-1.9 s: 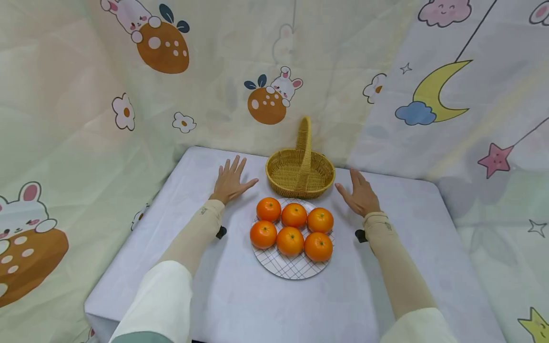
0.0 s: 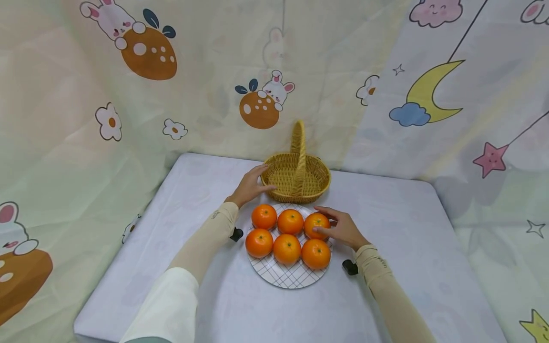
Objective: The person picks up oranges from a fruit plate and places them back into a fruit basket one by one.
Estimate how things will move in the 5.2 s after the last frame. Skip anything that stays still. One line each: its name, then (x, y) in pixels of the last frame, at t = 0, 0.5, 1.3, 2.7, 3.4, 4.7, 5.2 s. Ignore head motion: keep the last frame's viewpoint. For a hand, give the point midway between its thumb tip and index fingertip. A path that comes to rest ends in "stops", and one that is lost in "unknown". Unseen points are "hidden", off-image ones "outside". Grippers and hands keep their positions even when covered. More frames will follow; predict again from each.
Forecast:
orange: (317, 226) (317, 226) (317, 226) (330, 201) (317, 175) (309, 183) (311, 182)
right hand: (316, 219) (315, 221) (316, 223) (332, 197) (317, 170) (305, 184) (307, 182)

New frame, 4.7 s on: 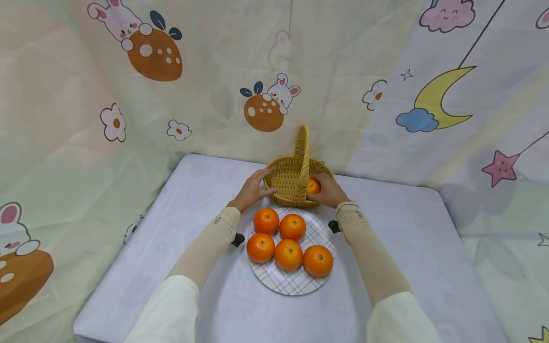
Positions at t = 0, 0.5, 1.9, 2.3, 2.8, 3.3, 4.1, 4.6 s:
orange: (318, 261) (318, 261) (318, 261) (318, 261) (318, 261) (318, 259) (328, 251) (347, 253)
right hand: (309, 188) (310, 186) (320, 234) (318, 252) (315, 257) (314, 259) (326, 249) (344, 251)

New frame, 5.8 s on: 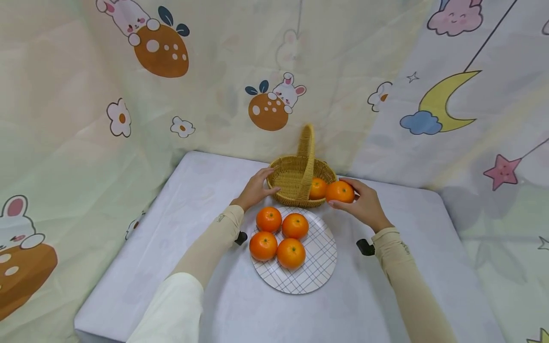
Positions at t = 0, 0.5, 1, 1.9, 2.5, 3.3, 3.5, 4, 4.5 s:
orange: (340, 193) (331, 173) (325, 162) (316, 160) (317, 164) (311, 171) stops
right hand: (338, 192) (328, 169) (323, 158) (314, 157) (315, 161) (313, 167) (315, 166) (317, 165) (323, 165)

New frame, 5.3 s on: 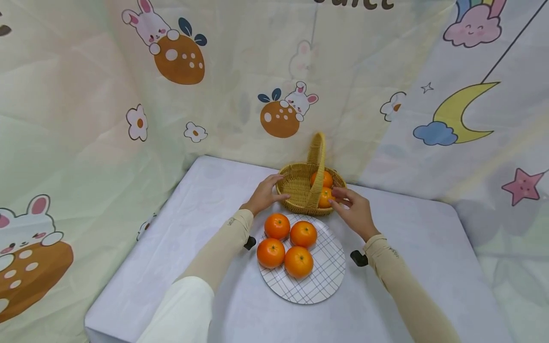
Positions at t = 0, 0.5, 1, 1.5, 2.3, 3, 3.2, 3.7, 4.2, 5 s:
orange: (298, 262) (298, 262) (298, 262) (298, 262) (298, 262) (298, 264) (298, 263) (300, 263) (316, 259) (338, 242)
right hand: (334, 196) (319, 227) (314, 242) (307, 251) (300, 260) (295, 264) (295, 264) (297, 264) (314, 260) (337, 241)

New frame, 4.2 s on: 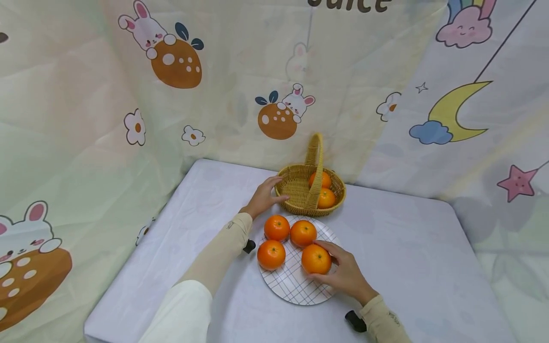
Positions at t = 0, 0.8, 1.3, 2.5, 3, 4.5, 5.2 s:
orange: (316, 259) (337, 242) (338, 213) (323, 177) (310, 171) (302, 180) (298, 185)
right hand: (314, 260) (337, 241) (339, 211) (324, 173) (312, 166) (305, 177) (299, 183)

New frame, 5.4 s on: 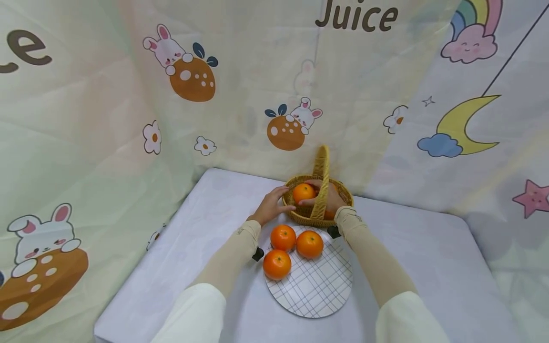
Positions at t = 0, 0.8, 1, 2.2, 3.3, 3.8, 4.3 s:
right hand: (305, 192) (299, 197) (301, 198) (326, 195) (319, 226) (312, 234) (308, 241)

